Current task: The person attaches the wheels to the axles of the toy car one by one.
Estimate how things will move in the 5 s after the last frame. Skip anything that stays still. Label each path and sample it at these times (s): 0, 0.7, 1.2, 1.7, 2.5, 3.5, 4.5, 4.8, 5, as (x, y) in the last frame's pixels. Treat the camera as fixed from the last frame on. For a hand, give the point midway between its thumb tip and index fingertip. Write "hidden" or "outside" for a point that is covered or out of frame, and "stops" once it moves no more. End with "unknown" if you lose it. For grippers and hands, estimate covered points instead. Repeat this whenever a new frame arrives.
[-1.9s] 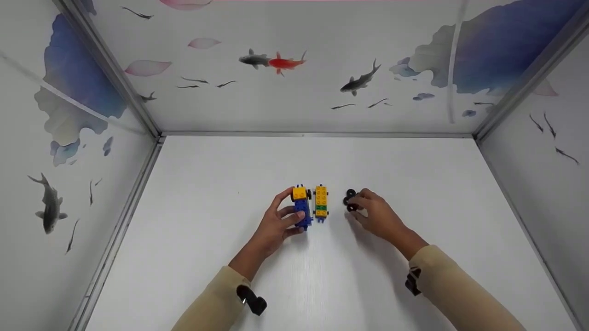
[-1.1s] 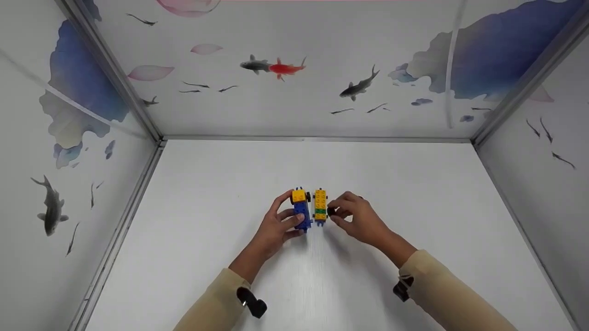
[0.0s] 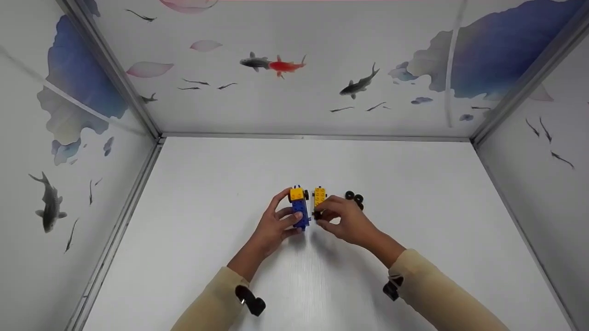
black toy wheel: (318, 215) (314, 218) (315, 220) (315, 220) (314, 221) (314, 220) (309, 220) stops

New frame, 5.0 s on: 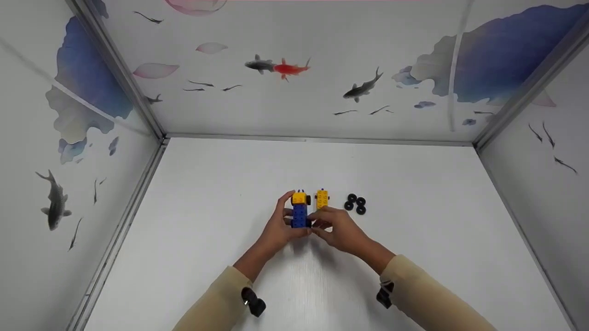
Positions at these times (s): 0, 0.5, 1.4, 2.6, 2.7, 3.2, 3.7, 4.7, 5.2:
blue toy car with yellow block: (299, 211) (290, 208) (286, 211) (278, 209) stops
black toy wheel: (308, 222) (299, 221) (291, 224) (285, 221) stops
left hand: (307, 210) (297, 209) (293, 213) (284, 212) (283, 212) (283, 209) (305, 201) (335, 210) (329, 214)
right hand: (313, 227) (321, 225) (331, 226) (336, 225) (337, 225) (339, 223) (348, 220) (359, 208) (360, 208)

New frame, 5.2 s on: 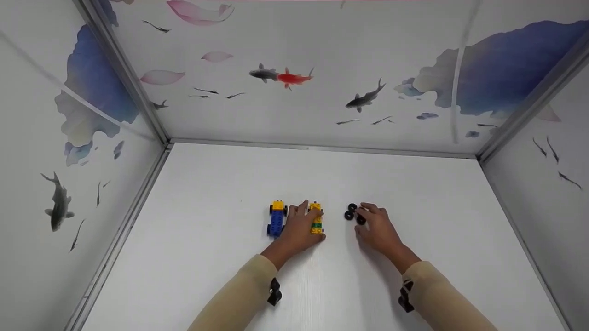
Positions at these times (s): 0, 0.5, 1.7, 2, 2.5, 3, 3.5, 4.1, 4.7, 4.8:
black toy wheel: (361, 220) (361, 220) (360, 221) (360, 220) (359, 219) (350, 216) (346, 217) (341, 217) (338, 217) (336, 217)
right hand: (360, 218) (361, 219) (361, 221) (361, 220) (358, 219) (349, 218) (345, 218) (341, 218) stops

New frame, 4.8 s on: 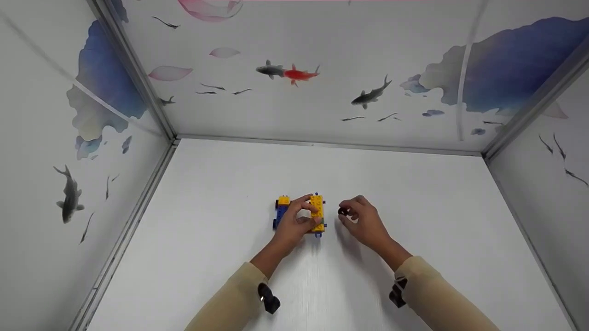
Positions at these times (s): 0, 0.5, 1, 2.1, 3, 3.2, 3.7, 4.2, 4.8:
black toy wheel: (342, 211) (336, 206) (331, 204) stops
right hand: (342, 213) (337, 209) (332, 207) (331, 208) (331, 212) (330, 211) (330, 210) (331, 210) (335, 207)

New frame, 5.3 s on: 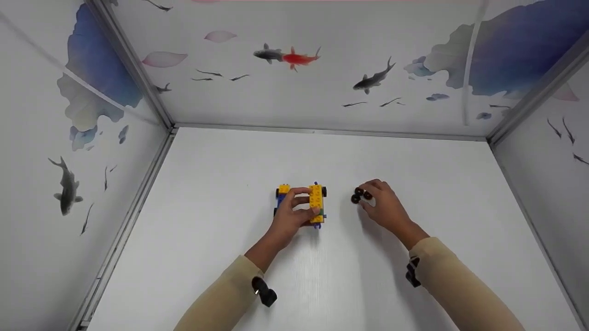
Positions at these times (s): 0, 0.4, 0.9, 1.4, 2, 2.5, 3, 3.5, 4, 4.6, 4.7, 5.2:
black toy wheel: (367, 195) (368, 196) (372, 202) (365, 200) (348, 203) (336, 210) (331, 214) (330, 215) stops
right hand: (363, 197) (369, 200) (374, 205) (366, 203) (349, 207) (337, 213) (333, 217) (332, 218) stops

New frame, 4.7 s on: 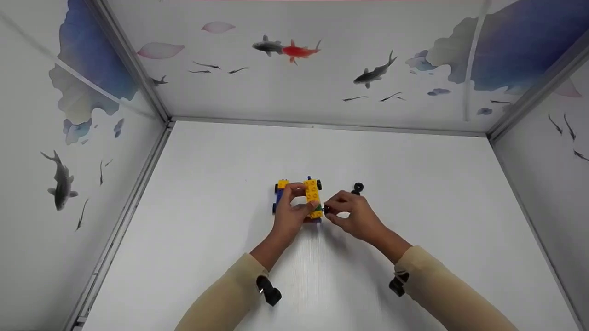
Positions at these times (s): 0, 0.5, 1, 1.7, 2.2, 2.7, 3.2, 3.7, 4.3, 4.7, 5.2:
black toy wheel: (319, 185) (321, 185) (323, 186) (327, 188) (330, 194) (334, 200) (337, 206) (319, 221) (308, 221) (309, 220) (314, 216)
black toy wheel: (328, 210) (326, 210) (326, 211) (328, 213) (330, 215) (321, 214) (313, 208) hidden hidden hidden (315, 191)
left hand: (317, 194) (318, 194) (319, 194) (321, 193) (324, 193) (319, 193) (314, 189) (313, 184) (318, 185) (323, 190) (328, 192)
right hand: (328, 213) (327, 213) (328, 214) (334, 186) (327, 184) (332, 186) (334, 197) (331, 216) (323, 223) (324, 221) (330, 217)

